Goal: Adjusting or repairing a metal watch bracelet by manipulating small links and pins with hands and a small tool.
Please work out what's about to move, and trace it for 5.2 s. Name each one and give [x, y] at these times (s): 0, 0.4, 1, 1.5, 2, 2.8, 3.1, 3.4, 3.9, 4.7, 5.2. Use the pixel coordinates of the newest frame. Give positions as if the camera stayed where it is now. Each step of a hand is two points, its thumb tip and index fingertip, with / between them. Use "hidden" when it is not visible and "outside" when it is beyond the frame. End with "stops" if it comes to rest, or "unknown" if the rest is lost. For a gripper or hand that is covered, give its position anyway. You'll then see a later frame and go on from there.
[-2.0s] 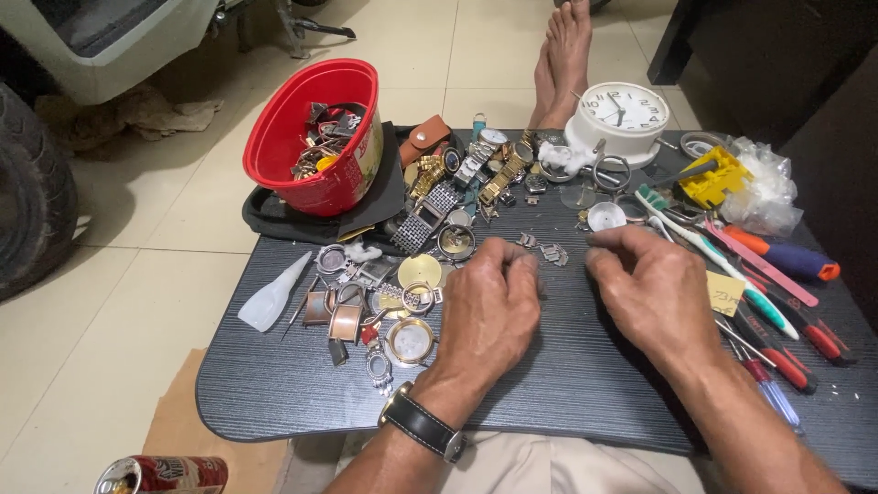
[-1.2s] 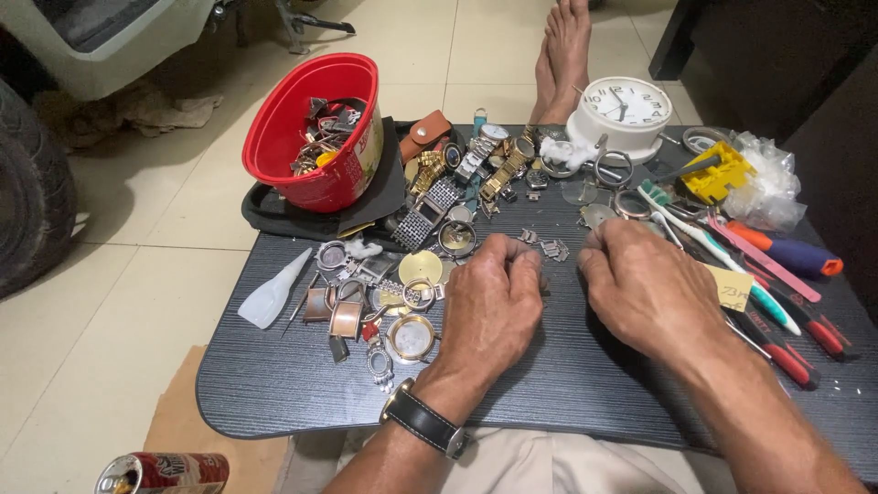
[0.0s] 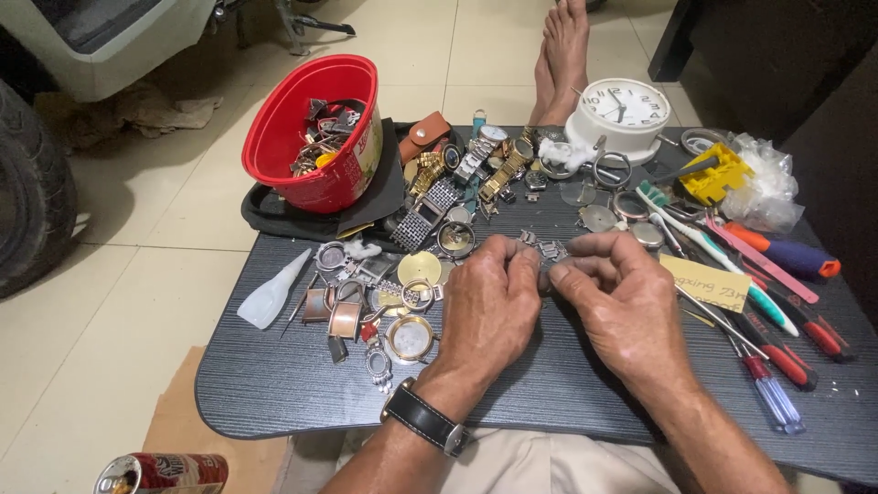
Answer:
right hand: [559, 280]/[571, 252] [564, 275]/[558, 248] [576, 274]/[557, 259] [562, 272]/[553, 276] [559, 278]/[553, 284] [568, 276]/[583, 244] [565, 275]/[584, 245] [564, 274]/[583, 246] [562, 274]/[579, 246] [584, 267]/[570, 251] [567, 264]/[575, 258]

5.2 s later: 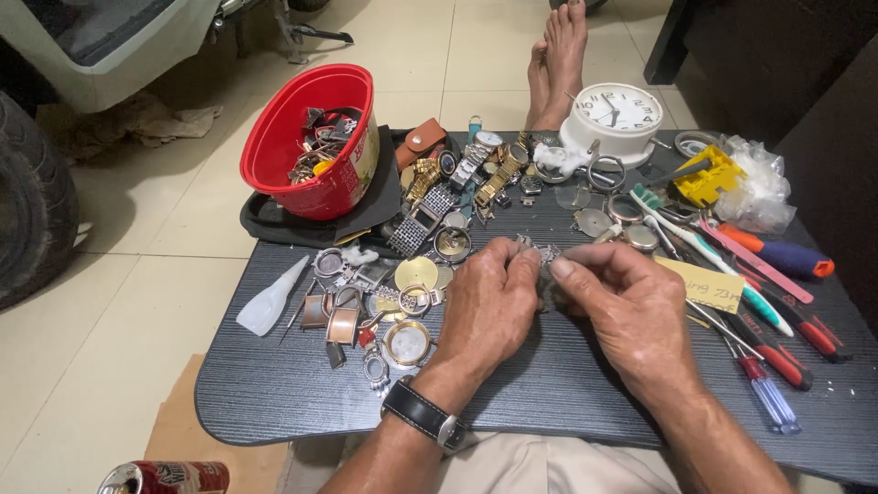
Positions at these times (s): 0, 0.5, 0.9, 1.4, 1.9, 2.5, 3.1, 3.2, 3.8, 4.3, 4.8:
small watchmaker's hammer: [690, 305] [690, 305] [690, 305] [690, 305] [690, 305] [690, 305] [624, 253] [622, 250] [597, 271] [591, 285] [605, 277]
left hand: [528, 256]/[539, 274] [523, 255]/[537, 268] [523, 255]/[537, 268] [527, 258]/[539, 273] [538, 262]/[547, 279] [543, 279]/[559, 282] [543, 293]/[545, 291] stops
right hand: [561, 267]/[569, 261] [555, 269]/[556, 265] [556, 269]/[556, 268] [550, 276]/[552, 270] [555, 277]/[556, 261] [554, 272]/[554, 262] [626, 259]/[643, 257] [636, 261]/[650, 266] [611, 285]/[608, 281] [603, 297]/[601, 293] [610, 292]/[611, 286]

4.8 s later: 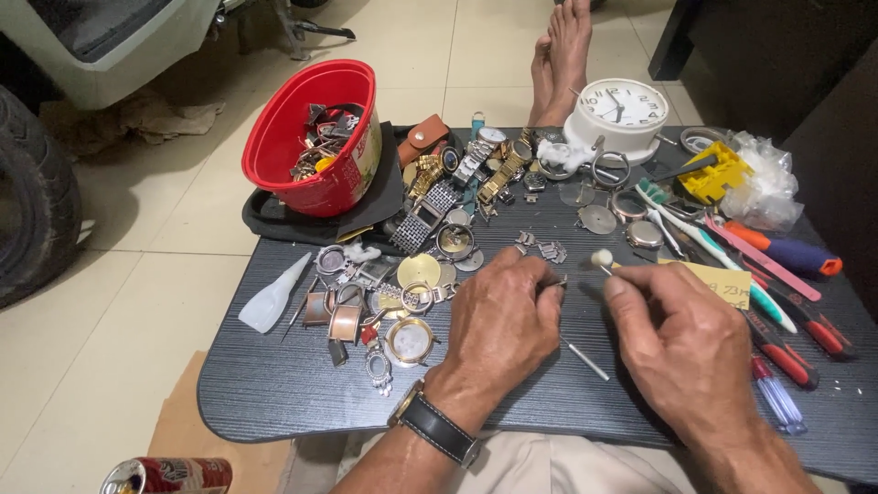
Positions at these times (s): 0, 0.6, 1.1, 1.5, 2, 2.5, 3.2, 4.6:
small watchmaker's hammer: [612, 274] [626, 260] [594, 271] [584, 275] [610, 260] [609, 269] [702, 331] [702, 331]
left hand: [549, 292]/[547, 294] [539, 284]/[538, 289] [542, 286]/[543, 290] [544, 289]/[547, 286] [542, 288]/[552, 279] [544, 277]/[543, 283] [554, 277]/[566, 262] [526, 264]/[540, 277]
right hand: [617, 291]/[618, 284] [616, 262]/[640, 277] [605, 282]/[609, 286] [593, 285]/[594, 284] [616, 270]/[618, 270] [620, 266]/[624, 260] [582, 282]/[579, 265] [568, 273]/[578, 264]

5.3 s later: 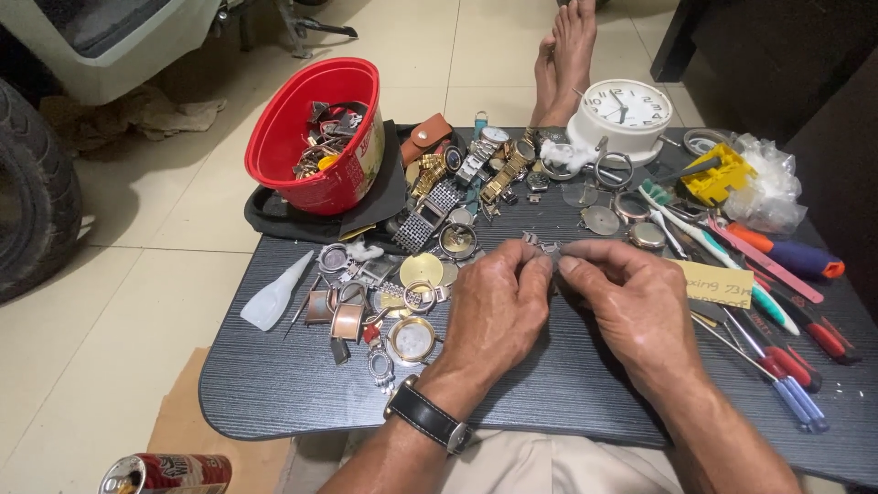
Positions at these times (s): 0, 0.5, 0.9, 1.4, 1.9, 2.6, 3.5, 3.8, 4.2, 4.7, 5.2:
silver metal watch bracelet: [554, 279] [554, 275] [530, 290] [527, 286] hidden hidden [540, 280] stops
left hand: [530, 266]/[546, 276] [540, 274]/[549, 277] [509, 250]/[521, 256] [502, 246]/[515, 251] [513, 256]/[525, 262] [517, 256]/[529, 267] [525, 251]/[528, 261] stops
right hand: [557, 268]/[564, 252] [565, 287]/[564, 265] [568, 262]/[568, 246] [575, 267]/[574, 263] [582, 268]/[577, 264] [573, 268]/[561, 254] [573, 271]/[564, 253] [559, 273]/[574, 241] stops

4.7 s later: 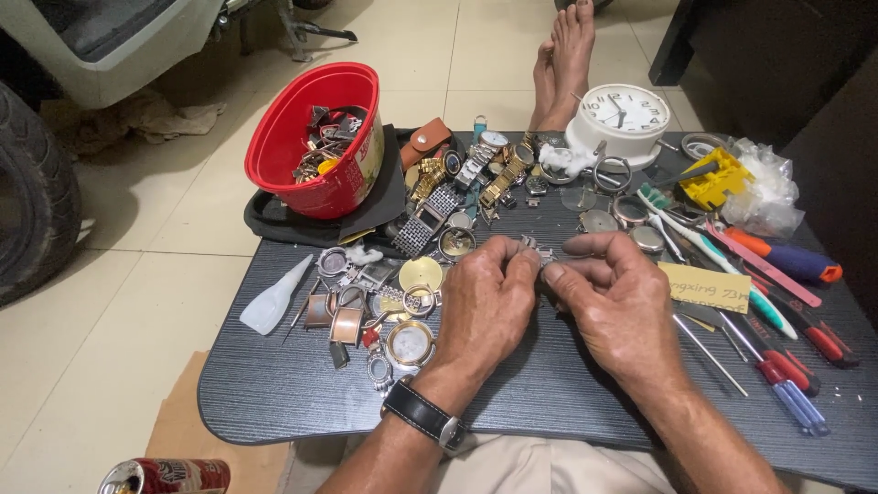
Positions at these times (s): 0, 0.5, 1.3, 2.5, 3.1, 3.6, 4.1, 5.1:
small watchmaker's hammer: [679, 321] [679, 321] [679, 321] [679, 321] [679, 321] [679, 321] [679, 321] [620, 256]
left hand: [528, 258]/[533, 274] [524, 257]/[530, 268] [518, 253]/[531, 265] [522, 251]/[532, 265] [526, 251]/[535, 266] [522, 251]/[534, 265] [523, 256]/[535, 270] [538, 296]/[538, 288]
right hand: [555, 281]/[566, 249] [554, 283]/[556, 259] [553, 266]/[560, 259] [546, 269]/[550, 269] [545, 270]/[547, 273] [549, 269]/[548, 273] [540, 273]/[542, 271] [624, 261]/[632, 263]

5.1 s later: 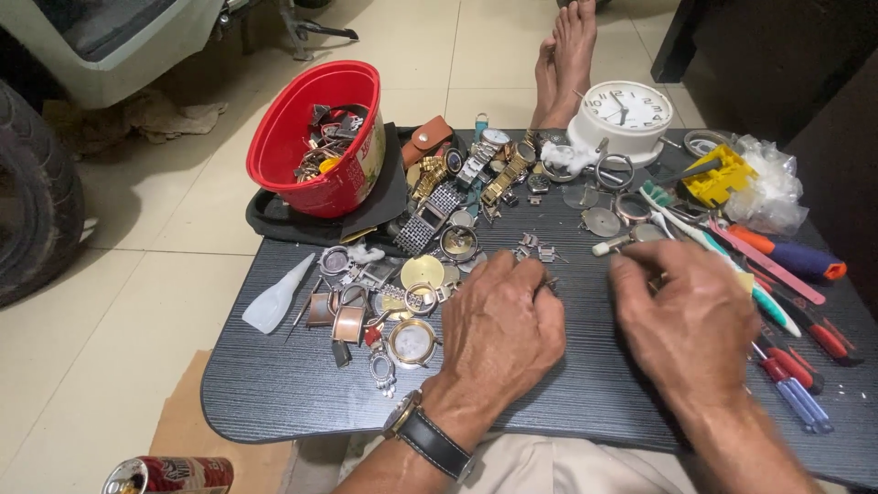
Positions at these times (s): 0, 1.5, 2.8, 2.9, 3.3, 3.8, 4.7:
silver metal watch bracelet: [551, 284] [546, 285] [551, 285] [551, 285] [544, 279] [535, 271] [563, 283]
small watchmaker's hammer: [621, 255] [586, 282] [603, 271] [620, 273] [572, 277] [634, 249] [591, 255]
left hand: [540, 296]/[539, 287] [541, 297]/[536, 292] [545, 296]/[539, 291] [548, 292]/[540, 292] [539, 272]/[532, 282] [542, 284]/[541, 257] [567, 295]/[562, 287]
right hand: [625, 261]/[633, 263] [599, 302]/[598, 290] [617, 288]/[614, 280] [621, 280]/[632, 276] [573, 285]/[572, 268] [646, 257]/[648, 250] [581, 274]/[576, 269]

